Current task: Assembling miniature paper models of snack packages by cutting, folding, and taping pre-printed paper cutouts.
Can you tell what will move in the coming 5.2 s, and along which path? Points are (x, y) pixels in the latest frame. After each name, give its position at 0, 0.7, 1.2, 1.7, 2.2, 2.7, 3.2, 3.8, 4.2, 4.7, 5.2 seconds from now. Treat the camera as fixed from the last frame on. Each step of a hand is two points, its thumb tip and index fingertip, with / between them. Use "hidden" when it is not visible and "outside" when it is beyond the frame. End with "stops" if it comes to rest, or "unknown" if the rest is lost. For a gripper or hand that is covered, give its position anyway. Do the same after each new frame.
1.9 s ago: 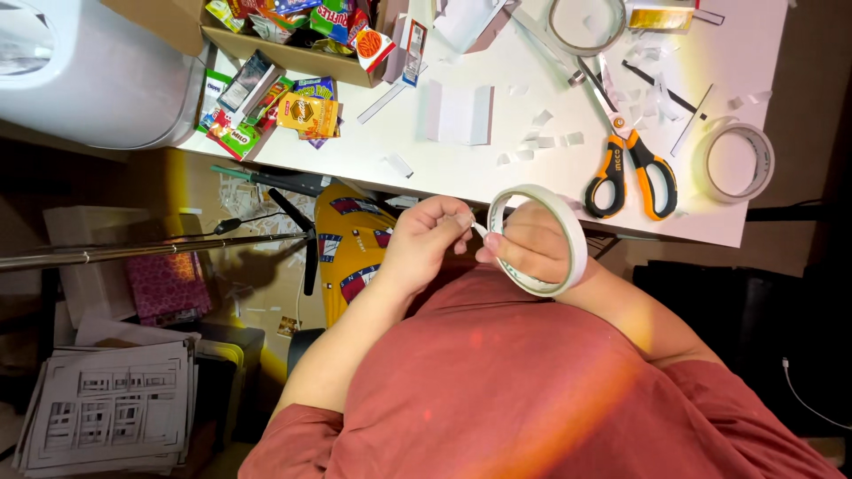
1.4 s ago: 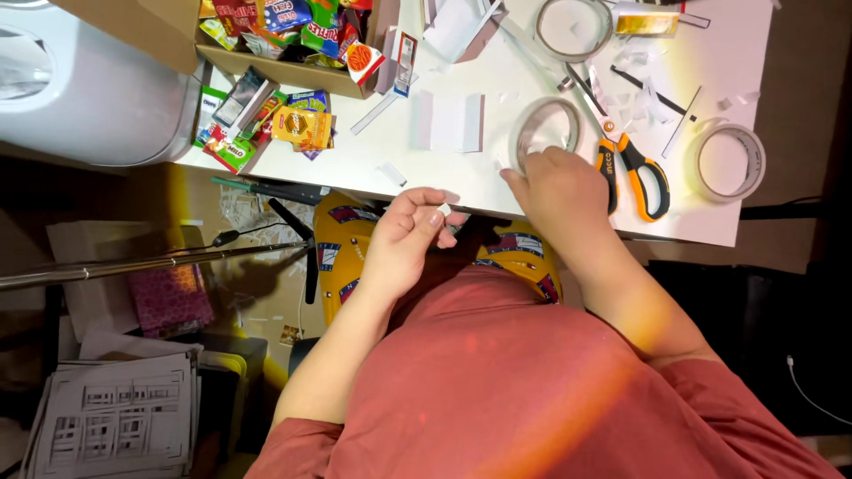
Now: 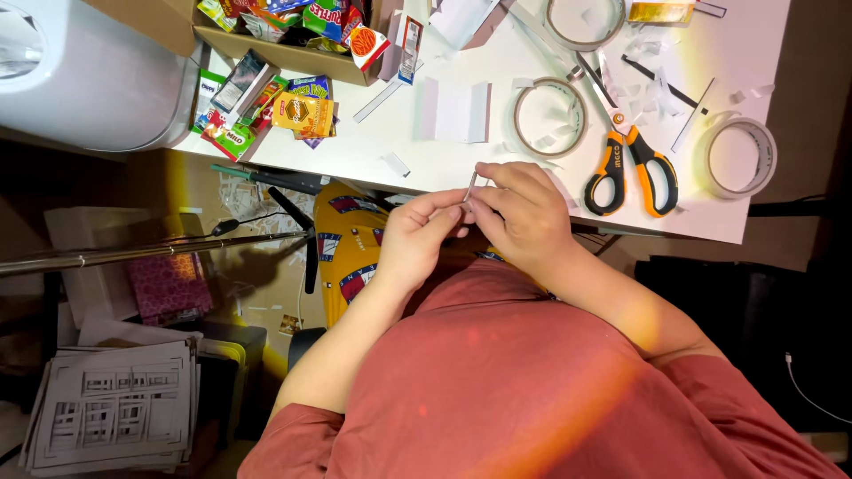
red and black snack package cutout with white back: (453, 110) (453, 110) (453, 110) (453, 110) (453, 110) (453, 110) (453, 110) (453, 110) (453, 110) (455, 111) (457, 178)
small black paper strip: (470, 188) (463, 200) (460, 192) (458, 197) (460, 199) (461, 201) (464, 202) (459, 192) (468, 203) (458, 136) (463, 175)
left hand: (457, 208)/(465, 193) (454, 208)/(464, 204) (455, 210)/(462, 207) (456, 209)/(458, 208) (460, 208)/(459, 208) (461, 209)/(461, 209) (456, 210)/(458, 210) (444, 201)/(446, 200) (454, 208)/(460, 210) (438, 204)/(449, 205) (437, 201)/(447, 192)
right hand: (473, 193)/(472, 188) (469, 201)/(465, 202) (470, 199)/(463, 203) (467, 206)/(461, 203) (473, 201)/(462, 196) (474, 206)/(466, 205) (487, 192)/(482, 192) (519, 167)/(499, 166) (483, 192)/(477, 190) (506, 135)/(472, 128) (453, 235)/(450, 229)

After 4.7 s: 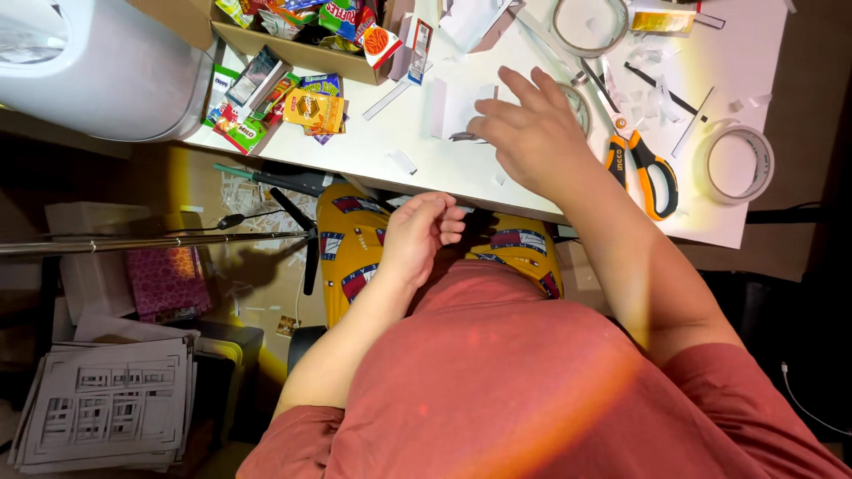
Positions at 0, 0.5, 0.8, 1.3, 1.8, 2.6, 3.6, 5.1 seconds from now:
red and black snack package cutout with white back: (462, 110) (463, 175) (467, 187) (472, 203) (474, 206) (468, 199) (478, 212) (458, 185)
small black paper strip: (463, 136) (468, 173) (472, 197) (471, 209) (474, 213) (469, 201) (476, 207) hidden
left hand: (442, 202)/(453, 203) (442, 199)/(451, 191) (442, 208)/(453, 198) (449, 216)/(462, 211) (449, 216)/(461, 213) (452, 207)/(457, 211) (458, 203)/(464, 214) (457, 215)/(462, 214)
right hand: (511, 136)/(477, 128) (457, 231)/(455, 225) (487, 200)/(489, 194) (489, 208)/(486, 211) (491, 214)/(488, 214) (485, 192)/(494, 164) (472, 215)/(478, 165) (470, 207)/(465, 207)

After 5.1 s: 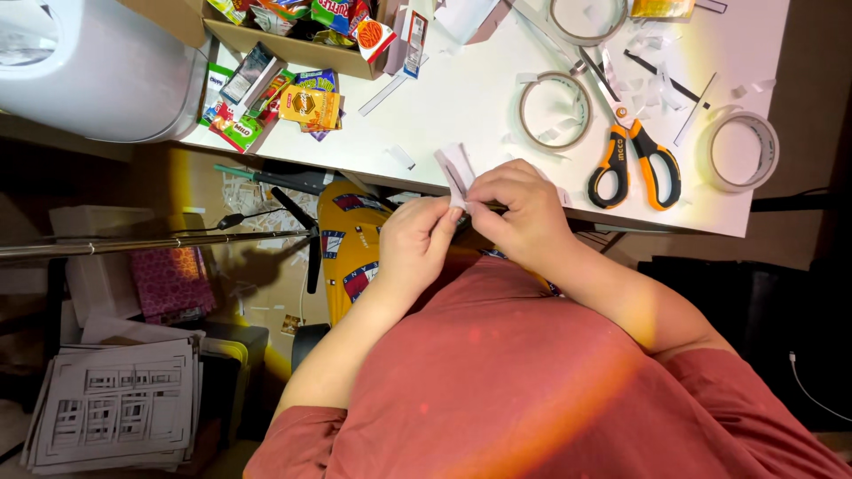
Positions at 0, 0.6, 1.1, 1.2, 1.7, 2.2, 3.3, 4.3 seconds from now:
thin white tape roll: (588, 12) (588, 12) (588, 12) (588, 12) (588, 12) (588, 12) (603, 14) (490, 176)
red and black snack package cutout with white back: (457, 180) (466, 191) (467, 192) (469, 192) (462, 198) (452, 221) (446, 213) (455, 209)
left hand: (456, 210)/(461, 209) (423, 196)/(424, 207) (437, 198)/(444, 195) (443, 201)/(444, 193) (448, 210)/(440, 185) (444, 214)/(441, 201) (425, 199)/(436, 191) (462, 216)/(461, 199)
right hand: (470, 202)/(464, 202) (506, 180)/(523, 139) (477, 208)/(478, 199) (479, 204)/(478, 196) (476, 207)/(469, 203) (508, 157)/(508, 143) (602, 48)/(600, 41) (472, 204)/(469, 192)

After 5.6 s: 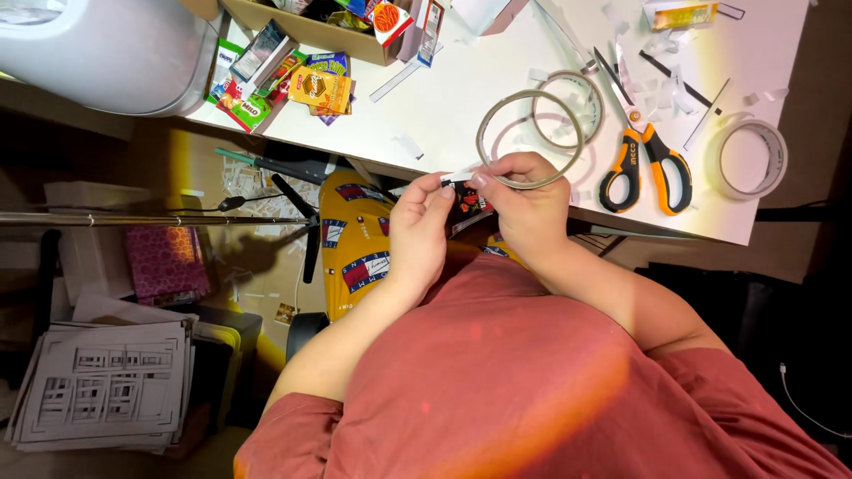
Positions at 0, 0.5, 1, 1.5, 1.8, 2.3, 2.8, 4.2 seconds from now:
left hand: (444, 190)/(449, 176) (444, 192)/(449, 178) (442, 190)/(449, 176) (441, 190)/(448, 177) (446, 185)/(451, 176) (428, 181)/(427, 186) (423, 181)/(421, 185) (455, 195)/(420, 157)
right hand: (477, 175)/(491, 168) (471, 176)/(485, 170) (472, 178)/(485, 173) (472, 173)/(483, 169) (470, 174)/(481, 171) (475, 167)/(483, 157) (484, 157)/(489, 150) (490, 175)/(502, 168)

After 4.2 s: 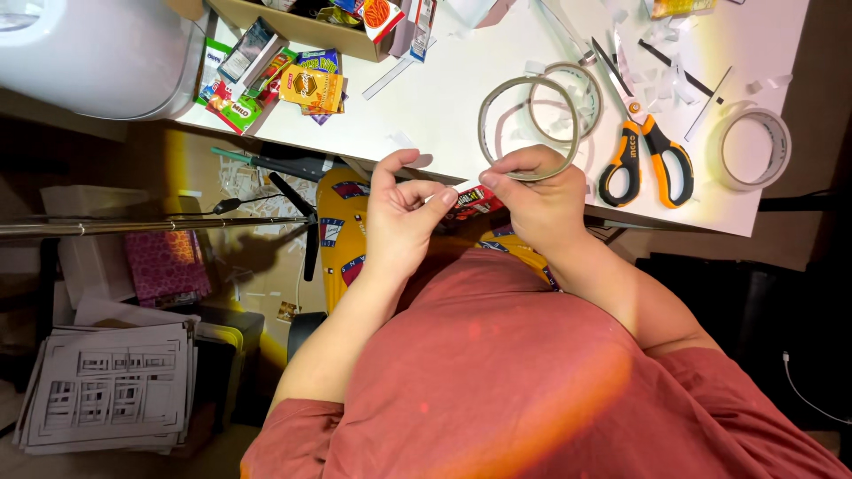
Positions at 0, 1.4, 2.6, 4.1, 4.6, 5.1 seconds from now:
thin white tape roll: (528, 128) (542, 118) (492, 109) stops
orange and black scissors: (638, 124) (638, 124) (599, 86) (529, 182) (531, 209) (523, 204)
red and black snack package cutout with white back: (470, 202) (473, 210) (425, 161) (425, 142) (408, 136) (408, 136)
small black paper strip: hidden hidden (417, 161) (421, 143) (404, 134) (404, 135)
left hand: (454, 194)/(418, 155) (437, 195)/(443, 188) (422, 189)/(411, 165) (404, 154)/(408, 160) (389, 145)/(394, 150) (391, 146)/(393, 157)
right hand: (490, 173)/(502, 164) (510, 143)/(508, 141) (604, 104)/(592, 83) (554, 224)/(539, 184) (573, 249)/(546, 218) (565, 245)/(538, 211)

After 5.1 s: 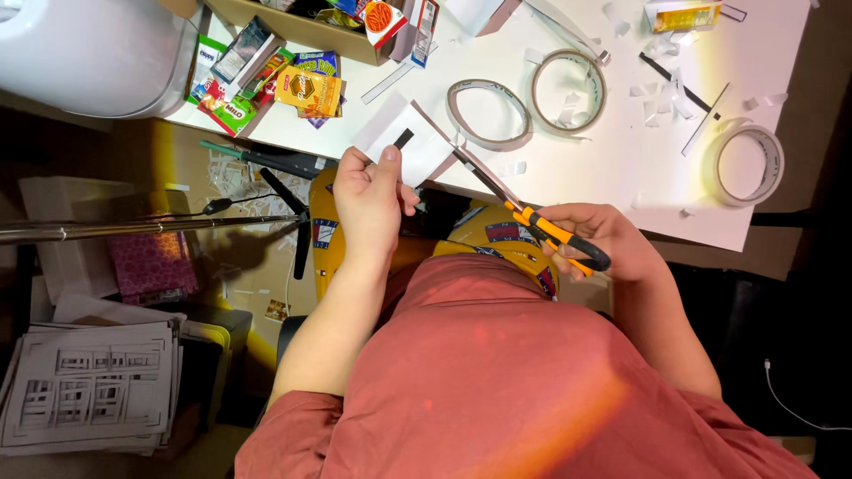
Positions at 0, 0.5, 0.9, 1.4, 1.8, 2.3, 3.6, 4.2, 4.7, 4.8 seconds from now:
thin white tape roll: (489, 114) (489, 114) (489, 114) (489, 114) (489, 114) (489, 114) (489, 114) (501, 76) (534, 12) (534, 12)
orange and black scissors: (520, 212) (518, 211) (519, 210) (519, 210) (518, 210) (518, 210) (517, 211) (536, 184) (577, 125) (576, 121)
red and black snack package cutout with white back: (406, 140) (407, 143) (408, 142) (410, 142) (410, 142) (410, 142) (411, 143) (420, 147) (451, 172) (454, 174)
small black paper strip: (402, 138) (403, 141) (404, 140) (407, 140) (406, 140) (407, 141) (408, 141) (417, 146) (449, 169) (451, 171)
left hand: (388, 150)/(391, 160) (388, 152)/(392, 162) (389, 150)/(393, 158) (390, 149)/(394, 157) (390, 148)/(393, 158) (391, 148)/(394, 159) (392, 151)/(394, 160) (401, 153)/(400, 157) (432, 176)/(431, 186) (435, 176)/(437, 185)
right hand: (560, 253)/(534, 218) (559, 254)/(537, 218) (557, 252)/(533, 218) (558, 253)/(533, 219) (555, 253)/(535, 217) (555, 254)/(534, 218) (554, 254)/(533, 216) (557, 230)/(549, 197) (586, 175)/(589, 133) (593, 170)/(592, 131)

